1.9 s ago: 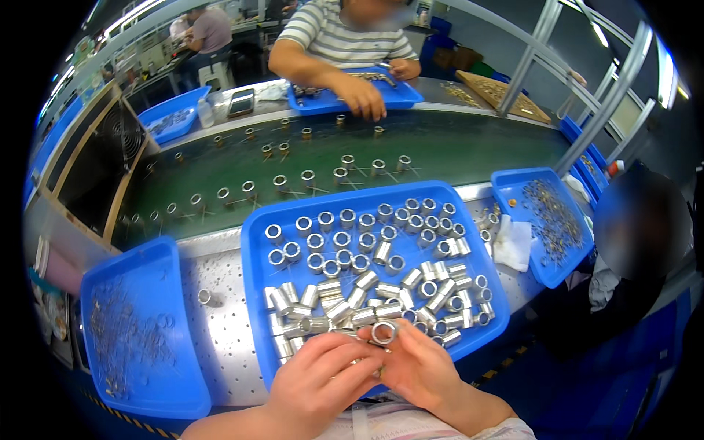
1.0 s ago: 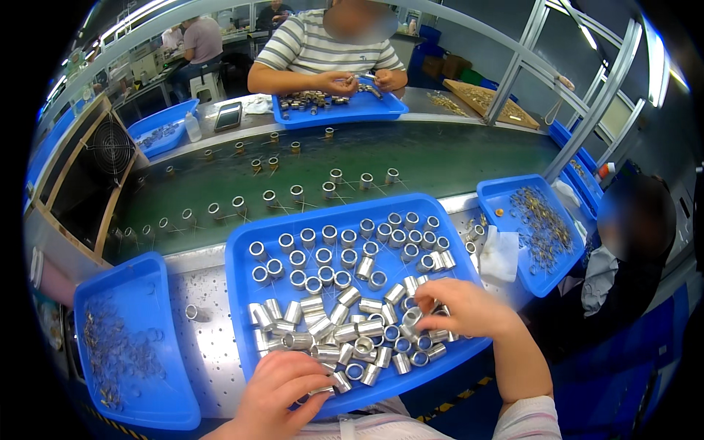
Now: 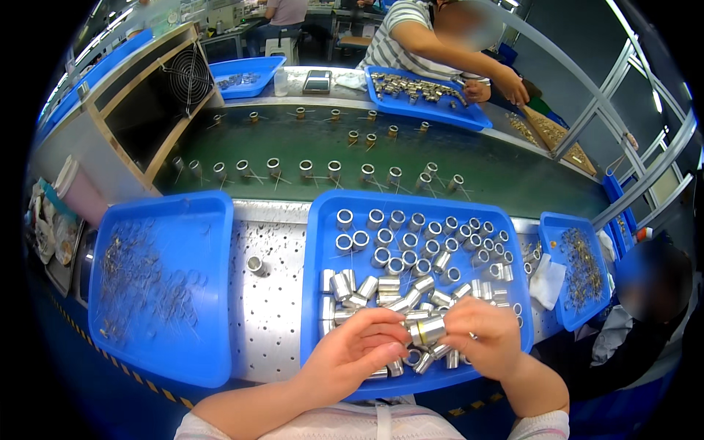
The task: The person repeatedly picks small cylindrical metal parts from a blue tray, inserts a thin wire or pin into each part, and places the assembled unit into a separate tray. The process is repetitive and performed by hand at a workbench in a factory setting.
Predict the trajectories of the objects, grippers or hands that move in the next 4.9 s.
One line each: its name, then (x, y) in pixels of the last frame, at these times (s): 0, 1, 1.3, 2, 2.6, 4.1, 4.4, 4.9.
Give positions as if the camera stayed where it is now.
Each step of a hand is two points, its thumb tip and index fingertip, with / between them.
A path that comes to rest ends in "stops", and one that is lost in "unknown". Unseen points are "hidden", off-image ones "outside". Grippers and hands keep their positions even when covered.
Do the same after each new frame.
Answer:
silver metal sleeve: (430, 330) (412, 373) (409, 380) hidden hidden hidden hidden hidden
silver metal sleeve: (455, 183) (455, 183) (455, 183) (455, 183) (455, 210) (407, 372) (456, 330) hidden
silver metal sleeve: (430, 170) (430, 170) (430, 170) (430, 170) (430, 170) (430, 170) (430, 170) (458, 170)
brass ring with wire spring: (414, 332) (397, 372) (392, 380) (190, 308) hidden hidden hidden hidden
brass ring with wire spring: hidden hidden hidden hidden (444, 213) (390, 373) (352, 365) hidden
left hand: (395, 350)/(400, 323) (390, 387)/(400, 355) (384, 395)/(396, 362) (197, 325)/(190, 304) (307, 352)/(318, 324) (383, 388)/(394, 356) (345, 379)/(346, 346) (162, 307)/(158, 282)
right hand: (438, 342)/(443, 328) (398, 384)/(412, 374) (398, 388)/(415, 382) (474, 263)/(483, 259) (461, 226)/(460, 221) (397, 385)/(409, 375) (447, 346)/(462, 333) (460, 180)/(463, 177)

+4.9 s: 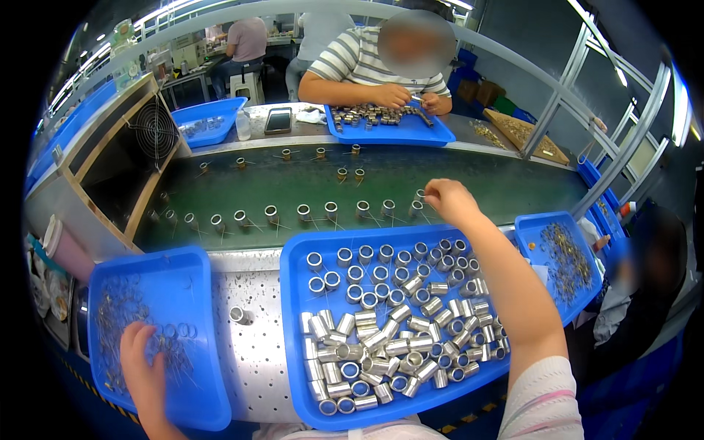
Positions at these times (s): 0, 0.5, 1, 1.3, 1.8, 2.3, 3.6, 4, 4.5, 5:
silver metal sleeve: (422, 196) (378, 300) (401, 410) (385, 407) (364, 411) (381, 403) hidden hidden hidden hidden
silver metal sleeve: (416, 209) (416, 209) (416, 209) (416, 209) (416, 209) (416, 209) (393, 390) (396, 399) (374, 400) (374, 401)
brass ring with wire spring: hidden (392, 293) (390, 395) (382, 394) (374, 402) (365, 400) hidden hidden hidden hidden
brass ring with wire spring: hidden hidden hidden hidden hidden hidden (386, 384) (389, 392) (375, 398) (372, 400)
left hand: (161, 359)/(154, 336) (329, 384)/(332, 355) (383, 405)/(384, 387) (376, 409)/(374, 380) (372, 418)/(377, 385) (363, 415)/(363, 388) (378, 393)/(381, 367) (377, 401)/(381, 387) (374, 412)/(378, 382) (371, 416)/(374, 385)
right hand: (428, 203)/(431, 199) (416, 296)/(417, 290) (404, 406)/(408, 390) (392, 407)/(398, 394) (383, 408)/(394, 399) (390, 406)/(401, 398) (407, 388)/(409, 375) (399, 401)/(402, 388) (383, 407)/(392, 397) (381, 408)/(392, 401)

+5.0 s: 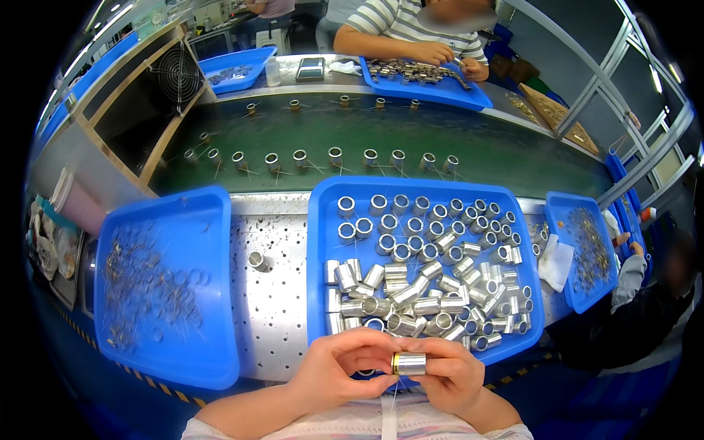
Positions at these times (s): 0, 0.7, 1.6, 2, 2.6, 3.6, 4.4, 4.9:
silver metal sleeve: (450, 164) (450, 164) (423, 342) (418, 350) (411, 366) (402, 374) (400, 372) (471, 305)
brass ring with wire spring: hidden hidden (407, 345) (406, 356) (393, 366) (387, 374) (385, 371) (267, 350)
left hand: (392, 382)/(400, 347) (161, 311)/(153, 287) (395, 360)/(399, 326) (389, 364)/(398, 347) (389, 383)/(397, 352) (384, 388)/(391, 359) (380, 387)/(388, 356) (272, 357)/(270, 329)
right hand: (403, 374)/(417, 366) (477, 239)/(482, 236) (430, 354)/(436, 342) (415, 366)/(420, 351) (399, 376)/(413, 367) (398, 379)/(407, 375) (393, 382)/(406, 375) (473, 307)/(488, 294)

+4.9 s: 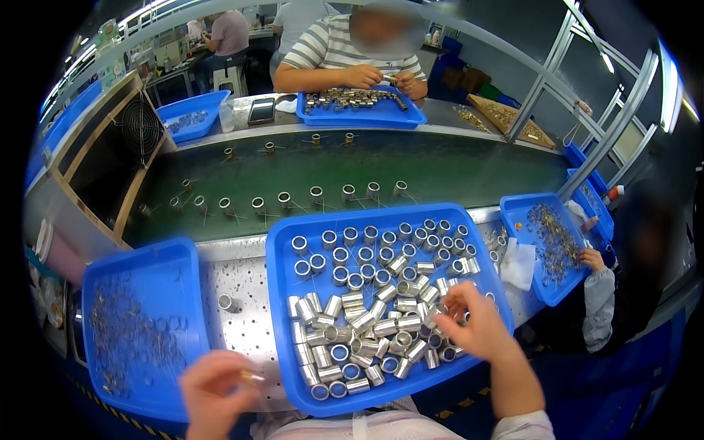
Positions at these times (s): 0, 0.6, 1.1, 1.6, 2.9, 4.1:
silver metal sleeve: (399, 189) (414, 181) (380, 374) (375, 373) (361, 389) (361, 385)
brass ring with wire spring: hidden hidden (372, 372) (371, 374) (367, 384) (365, 386)
left hand: (256, 383)/(251, 358) (209, 362)/(206, 346) (365, 381)/(365, 356) (361, 384)/(359, 364) (354, 396)/(361, 387) (360, 399)/(365, 375)
right hand: (436, 322)/(450, 308) (414, 187)/(416, 184) (393, 378)/(397, 367) (379, 385)/(383, 371) (384, 391)/(381, 383) (375, 395)/(385, 386)

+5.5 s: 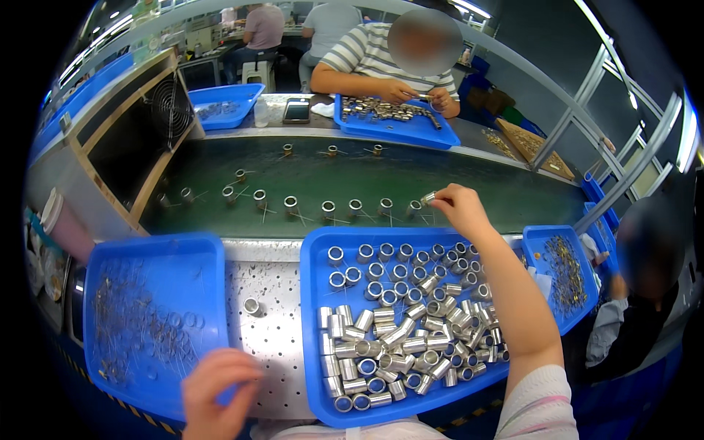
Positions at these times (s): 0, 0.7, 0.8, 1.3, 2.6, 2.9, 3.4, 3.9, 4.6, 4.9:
silver metal sleeve: (431, 198) (409, 391) (408, 391) (398, 395) hidden hidden hidden hidden hidden hidden
silver metal sleeve: (415, 208) (415, 208) (415, 208) (415, 208) (415, 208) (432, 202) (408, 391) (408, 399) (423, 394) hidden
brass ring with wire spring: hidden hidden hidden hidden hidden hidden (389, 384) (388, 395) (369, 404) hidden
left hand: (249, 389)/(255, 374) (382, 400)/(390, 389) (380, 400)/(389, 390) (378, 409)/(383, 380) (148, 343)/(143, 321) (222, 366)/(224, 347) (387, 397)/(388, 370) (385, 409)/(387, 381) (365, 419)/(367, 389) (165, 353)/(158, 331)
right hand: (433, 208)/(434, 205) (406, 402)/(412, 390) (403, 402)/(409, 390) (393, 406)/(402, 394) (449, 241)/(452, 237) (427, 205)/(430, 202) (407, 394)/(410, 381) (399, 407)/(407, 394) (417, 400)/(430, 390) (488, 318)/(497, 308)

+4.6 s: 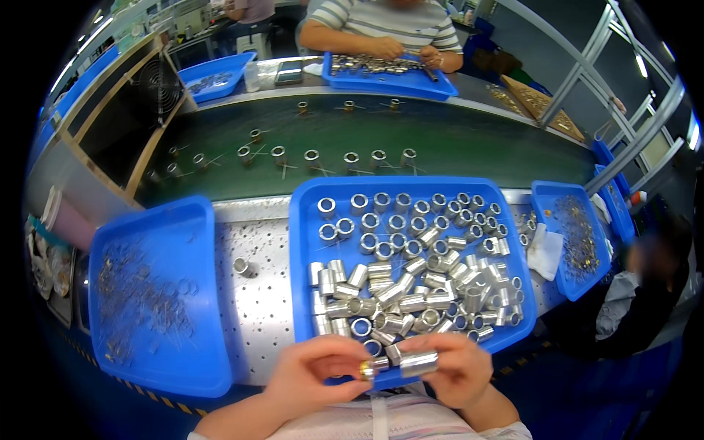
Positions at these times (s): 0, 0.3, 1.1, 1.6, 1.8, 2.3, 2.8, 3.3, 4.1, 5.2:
silver metal sleeve: hidden hidden hidden (424, 248) (432, 281) (403, 363) (395, 363) (386, 373) hidden hidden
brass ring with wire spring: hidden hidden hidden hidden (419, 284) (388, 364) (379, 364) (370, 373) hidden hidden
left hand: (362, 388)/(364, 354) (162, 322)/(154, 299) (313, 362)/(323, 349) (317, 372)/(326, 364) (343, 369)/(354, 348) (380, 380)/(380, 353) (370, 380)/(371, 347) (368, 389)/(374, 353) (141, 324)/(137, 301) (383, 377)/(384, 343)
right hand: (419, 369)/(435, 357) (500, 279)/(510, 267) (469, 259)/(469, 251) (428, 255)/(430, 248) (440, 298)/(443, 288) (402, 377)/(409, 361) (391, 377)/(400, 364) (382, 385)/(392, 375) (449, 265)/(449, 253) (402, 373)/(411, 359)

